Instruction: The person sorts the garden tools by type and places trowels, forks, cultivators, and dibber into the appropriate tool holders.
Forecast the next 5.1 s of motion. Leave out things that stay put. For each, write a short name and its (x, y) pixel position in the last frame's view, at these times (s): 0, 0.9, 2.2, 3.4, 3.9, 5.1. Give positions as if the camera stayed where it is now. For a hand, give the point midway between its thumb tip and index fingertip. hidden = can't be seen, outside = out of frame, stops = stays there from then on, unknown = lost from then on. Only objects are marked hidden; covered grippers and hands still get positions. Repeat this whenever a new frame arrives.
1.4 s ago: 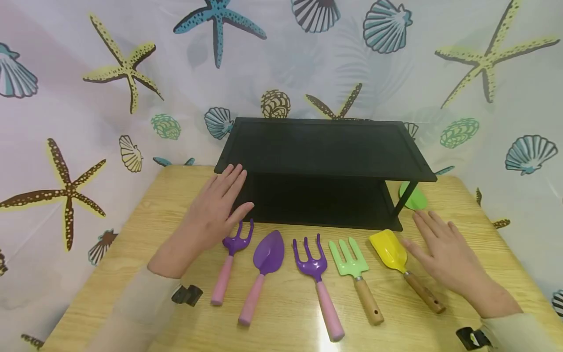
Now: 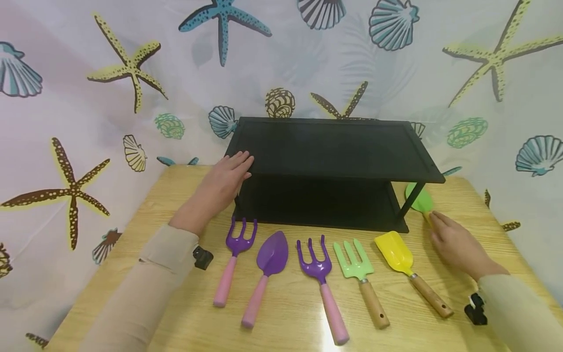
green trowel with yellow and blue handle: (425, 207) (424, 204) (444, 189) (449, 146) (420, 140) (401, 138)
right hand: (422, 219) (419, 219) (440, 202) (447, 161) (420, 156) (395, 157)

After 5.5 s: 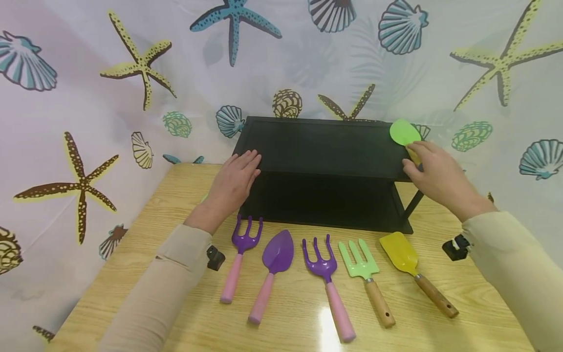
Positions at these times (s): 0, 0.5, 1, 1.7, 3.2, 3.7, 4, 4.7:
yellow shovel with wooden handle: (413, 271) (413, 271) (413, 271) (413, 271) (413, 271) (414, 269) (414, 269) (425, 259)
right hand: (400, 155) (418, 162) (440, 176) (445, 215) (411, 277) (413, 278) (414, 277) (426, 270)

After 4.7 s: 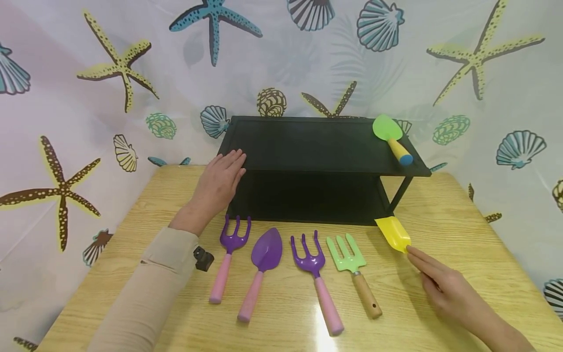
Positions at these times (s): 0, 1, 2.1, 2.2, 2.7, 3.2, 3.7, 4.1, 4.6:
yellow shovel with wooden handle: (407, 250) (398, 227) (392, 185) (391, 181) (376, 165) (366, 151) (357, 144) (353, 140) (349, 136)
right hand: (409, 261) (405, 242) (396, 198) (395, 195) (376, 178) (363, 163) (353, 154) (348, 149) (342, 149)

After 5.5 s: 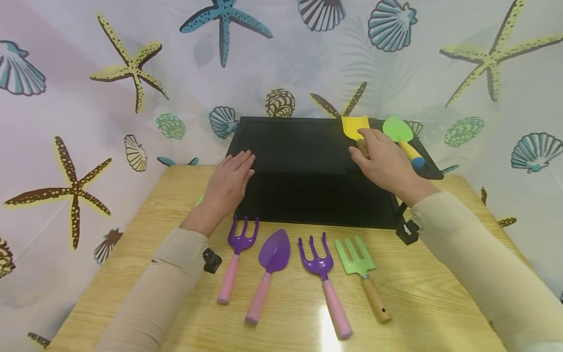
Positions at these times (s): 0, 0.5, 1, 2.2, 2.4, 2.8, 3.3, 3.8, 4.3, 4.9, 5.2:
right hand: (353, 142) (359, 148) (373, 163) (385, 214) (385, 224) (380, 240) (371, 258) (364, 276) (358, 287) (365, 282) (366, 281)

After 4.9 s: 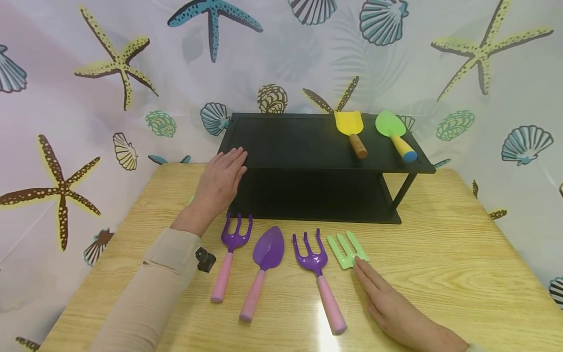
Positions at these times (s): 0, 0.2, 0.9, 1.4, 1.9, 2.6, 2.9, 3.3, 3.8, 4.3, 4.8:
light green garden fork with wooden handle: (358, 266) (358, 265) (362, 261) (367, 251) (375, 230) (376, 201) (374, 197) stops
right hand: (358, 277) (360, 276) (365, 272) (370, 262) (375, 241) (373, 209) (370, 205) (368, 202) stops

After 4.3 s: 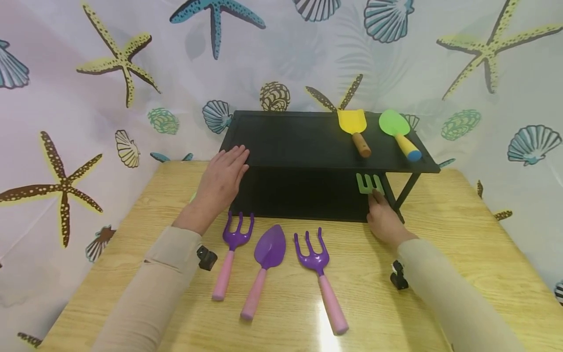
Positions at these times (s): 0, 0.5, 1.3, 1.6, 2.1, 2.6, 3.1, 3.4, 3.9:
right hand: (368, 202) (369, 201) (370, 201) (368, 200) (363, 203) (359, 226) (346, 253) (334, 269) (320, 290)

